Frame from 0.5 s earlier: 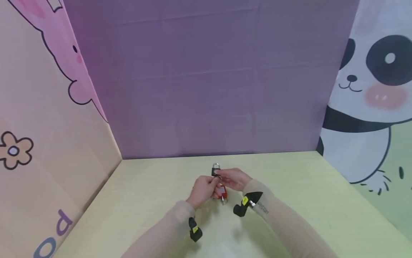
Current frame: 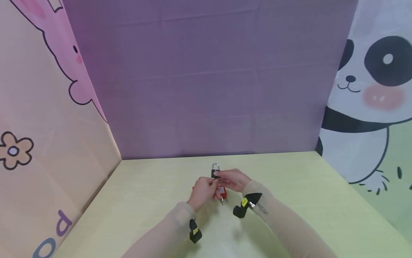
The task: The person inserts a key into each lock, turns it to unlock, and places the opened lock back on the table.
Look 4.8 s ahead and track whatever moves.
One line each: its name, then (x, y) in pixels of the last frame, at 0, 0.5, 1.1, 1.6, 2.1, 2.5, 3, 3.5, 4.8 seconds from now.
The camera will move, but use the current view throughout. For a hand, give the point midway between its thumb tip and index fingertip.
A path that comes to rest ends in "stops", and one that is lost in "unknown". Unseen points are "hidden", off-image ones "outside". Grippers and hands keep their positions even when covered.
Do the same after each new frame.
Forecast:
left hand: (220, 186) (220, 186) (208, 163) (211, 164) (210, 165) (208, 167) (206, 166) (206, 167) (184, 182)

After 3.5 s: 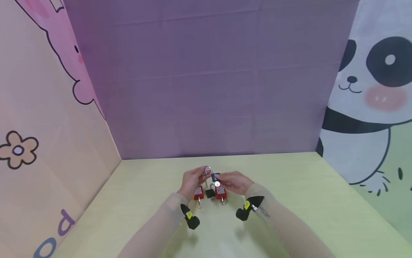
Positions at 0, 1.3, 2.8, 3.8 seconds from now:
small black padlock with key: (214, 178) (218, 176) (237, 183) hidden
left hand: (207, 167) (184, 182) (187, 185) unknown
right hand: (217, 176) (220, 176) (239, 181) unknown

